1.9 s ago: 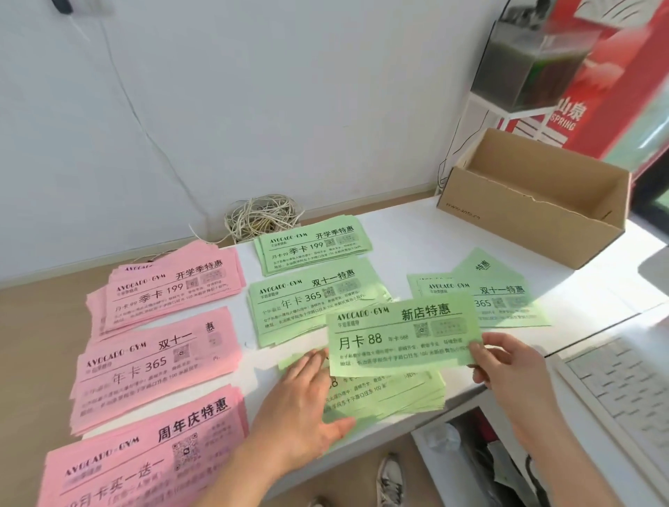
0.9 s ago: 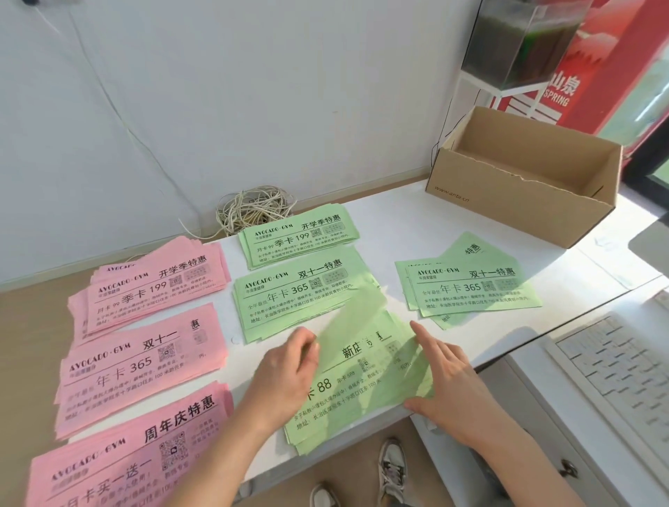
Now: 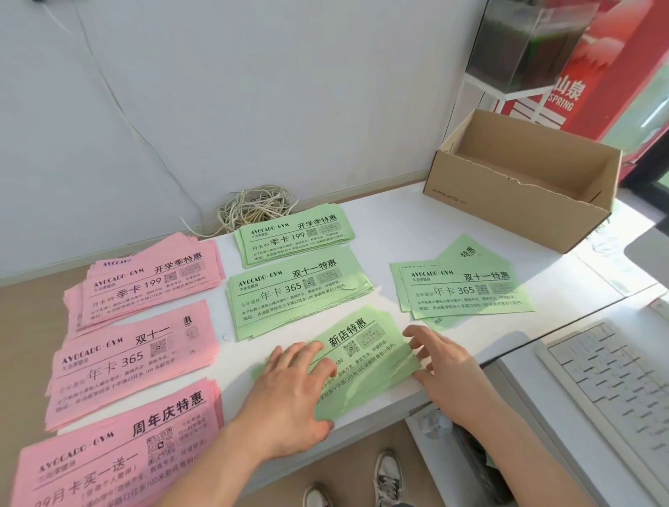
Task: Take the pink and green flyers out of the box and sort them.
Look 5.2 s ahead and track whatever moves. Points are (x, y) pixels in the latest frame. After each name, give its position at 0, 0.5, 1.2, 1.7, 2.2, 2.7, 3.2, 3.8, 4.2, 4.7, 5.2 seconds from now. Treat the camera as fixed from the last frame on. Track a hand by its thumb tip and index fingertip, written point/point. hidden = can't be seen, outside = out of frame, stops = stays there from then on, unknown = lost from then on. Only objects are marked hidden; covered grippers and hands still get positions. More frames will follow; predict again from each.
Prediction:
bunch of green 365 annual-pass flyers: (464, 287) (467, 286) (465, 277) (470, 270) (474, 260) (455, 266) (434, 253) (457, 270) (472, 268) (476, 294) (460, 260)
left hand: (337, 422)/(335, 367) (453, 306)/(448, 277) (428, 278)/(425, 282) (432, 282)/(455, 232) (448, 279)/(459, 243) (446, 311)/(443, 273) (461, 294)/(452, 268) (429, 258)/(419, 266) (474, 296)/(496, 258) (440, 301)/(443, 293) (401, 265)/(374, 213)
right hand: (416, 373)/(400, 338) (517, 298)/(515, 264) (509, 287)/(524, 263) (507, 283)/(513, 276) (520, 234)/(521, 227) (502, 269)/(505, 257) (503, 247)/(508, 240) (505, 253)/(514, 252) (537, 236)/(521, 250) (524, 283)/(508, 266) (513, 235)/(503, 214)

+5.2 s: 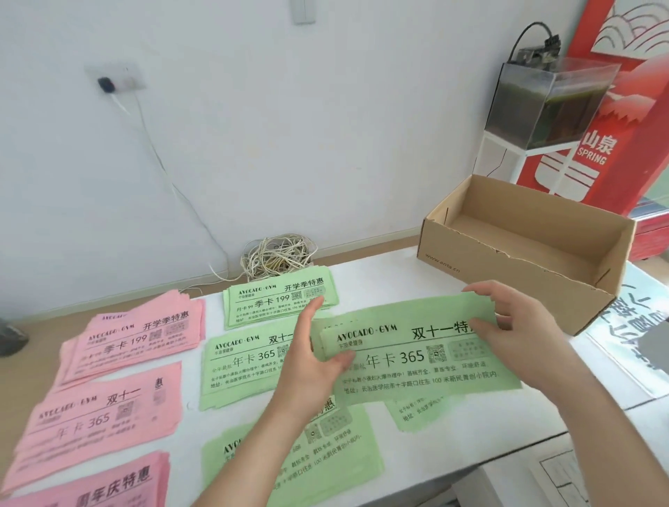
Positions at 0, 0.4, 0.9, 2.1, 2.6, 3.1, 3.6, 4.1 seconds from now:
bunch of green 365 annual-pass flyers: (413, 350) (277, 357) (272, 362) (276, 367) stops
bunch of green 365 annual-pass flyers: (423, 412) (423, 412) (423, 412) (437, 367) (449, 364) (446, 359) (439, 359) (442, 365)
left hand: (356, 347)/(328, 292) (228, 366)/(223, 320) (253, 386)/(256, 357) (408, 406)/(408, 385) (412, 393)/(389, 388) (396, 362)/(367, 377) (380, 350)/(357, 370) (379, 364)/(361, 379)
right hand: (479, 324)/(460, 303) (326, 344)/(322, 305) (302, 369)/(317, 330) (477, 349)/(476, 346) (490, 344)/(504, 367) (507, 356)/(504, 348) (505, 361)/(504, 351) (515, 356)/(501, 351)

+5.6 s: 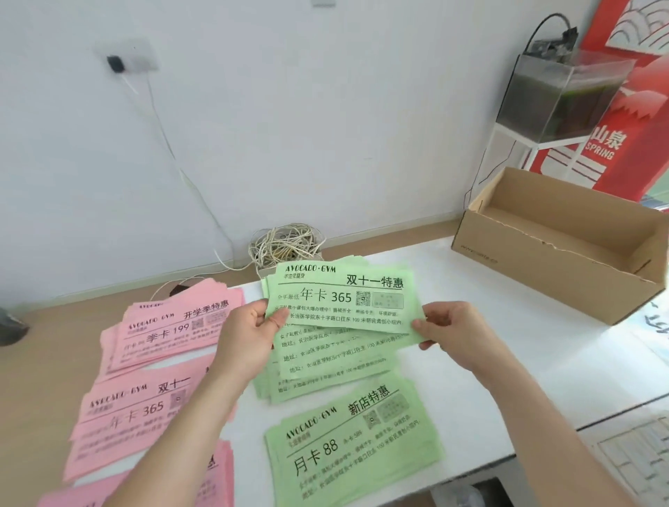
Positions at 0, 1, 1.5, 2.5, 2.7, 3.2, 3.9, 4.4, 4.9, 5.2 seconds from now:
stack of green 88 monthly-pass flyers: (352, 441) (352, 441) (353, 441) (375, 472) (382, 465) (374, 421) (378, 425) (371, 430) (366, 424) (369, 430)
bunch of green 365 annual-pass flyers: (345, 305) (322, 347) stops
left hand: (292, 306)/(285, 319) (314, 384)/(309, 334) outside/(316, 455) outside/(367, 452) (358, 491)/(312, 418) (332, 444)/(322, 419) (326, 400)/(324, 408) (330, 446)/(313, 436) (323, 451)/(315, 451) (319, 465)/(308, 469)
right hand: (414, 323)/(408, 326) (358, 353)/(375, 311) (398, 430)/(412, 375) (437, 460)/(436, 417) (443, 443)/(437, 425) (432, 416)/(449, 352) (434, 417)/(421, 383) (429, 425)/(426, 382) (427, 410)/(431, 370) (431, 428)/(417, 398)

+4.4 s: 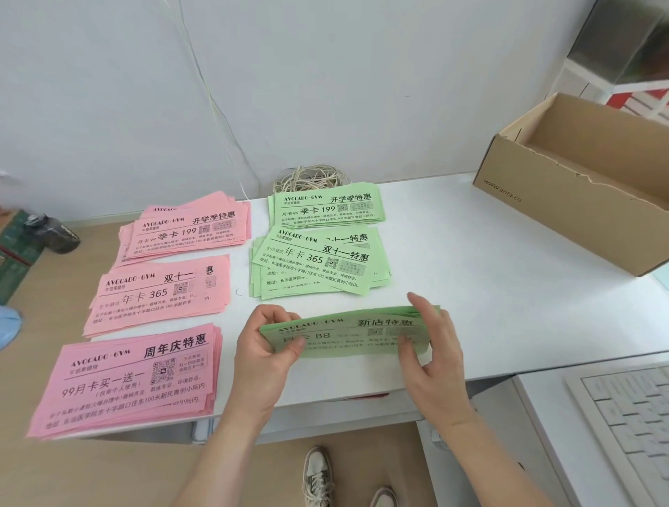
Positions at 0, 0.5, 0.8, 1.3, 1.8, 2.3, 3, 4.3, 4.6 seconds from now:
stack of green 88 monthly-pass flyers: (350, 332) (345, 326) (348, 334) (344, 336) (349, 335) (346, 358) (354, 360) (345, 358) (345, 358)
stack of pink anniversary flyers: (128, 379) (128, 379) (128, 379) (128, 379) (128, 379) (128, 379) (128, 379) (128, 379) (162, 373)
left hand: (307, 339)/(290, 325) (302, 343)/(291, 337) (297, 356)/(285, 354) (296, 355)/(290, 340) (272, 340)/(292, 302) (291, 349)/(297, 315) (338, 402)/(333, 340) (180, 375)/(187, 355) (53, 397)/(46, 371)
right hand: (407, 335)/(409, 292) (407, 320)/(413, 276) (409, 340)/(396, 304) (403, 351)/(389, 311) (406, 348)/(391, 312) (403, 342)/(398, 296) (373, 410)/(366, 316) (339, 341)/(342, 317) (191, 385)/(204, 336)

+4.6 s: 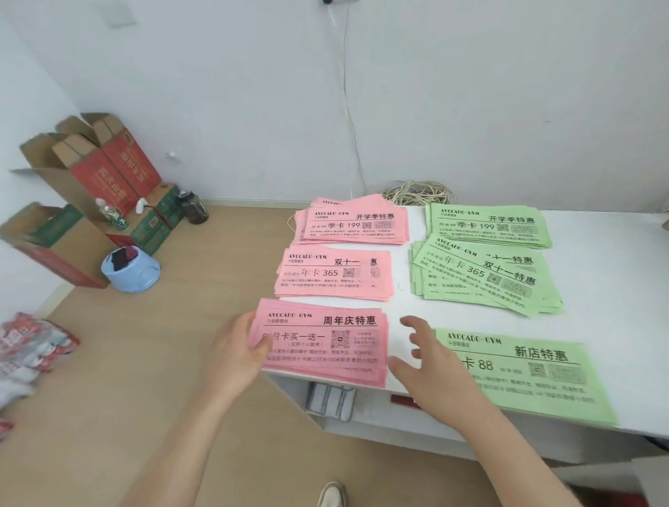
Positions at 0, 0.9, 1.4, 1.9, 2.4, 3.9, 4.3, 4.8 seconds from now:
stack of pink anniversary flyers: (319, 341) (314, 306) (324, 321) (333, 323) (327, 334) (326, 345) stops
left hand: (268, 335)/(260, 314) (270, 310)/(258, 291) (282, 307)/(269, 282) (285, 324)/(289, 302) (282, 329)/(274, 320) (297, 374)/(316, 314) (298, 375)/(318, 313) (279, 375)/(276, 313)
right hand: (389, 355)/(397, 317) (368, 311)/(353, 275) (376, 332)/(399, 288) (374, 338)/(369, 327) (381, 344)/(371, 307) (348, 352)/(372, 291) (351, 387)/(345, 314) (351, 391)/(384, 310)

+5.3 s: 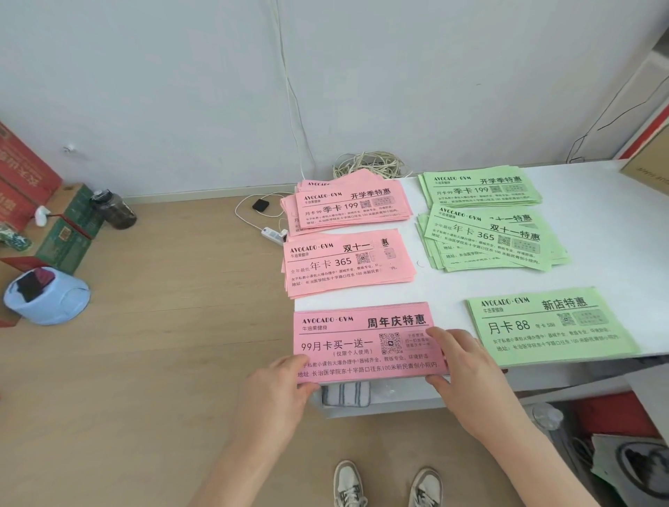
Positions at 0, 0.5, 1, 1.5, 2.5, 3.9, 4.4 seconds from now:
stack of pink 365 annual-pass flyers: (347, 262) (347, 262) (347, 262) (343, 261) (351, 236) (346, 243) (349, 258)
left hand: (318, 380)/(311, 356) (316, 368)/(312, 354) (287, 346)/(283, 330) (299, 262)/(285, 252) (318, 250)/(311, 229) (302, 250)/(306, 233) (309, 269)/(288, 219)
right hand: (429, 376)/(427, 329) (429, 375)/(424, 350) (430, 363)/(437, 333) (396, 264)/(394, 233) (402, 240)/(394, 200) (409, 238)/(399, 225) (402, 246)/(394, 216)

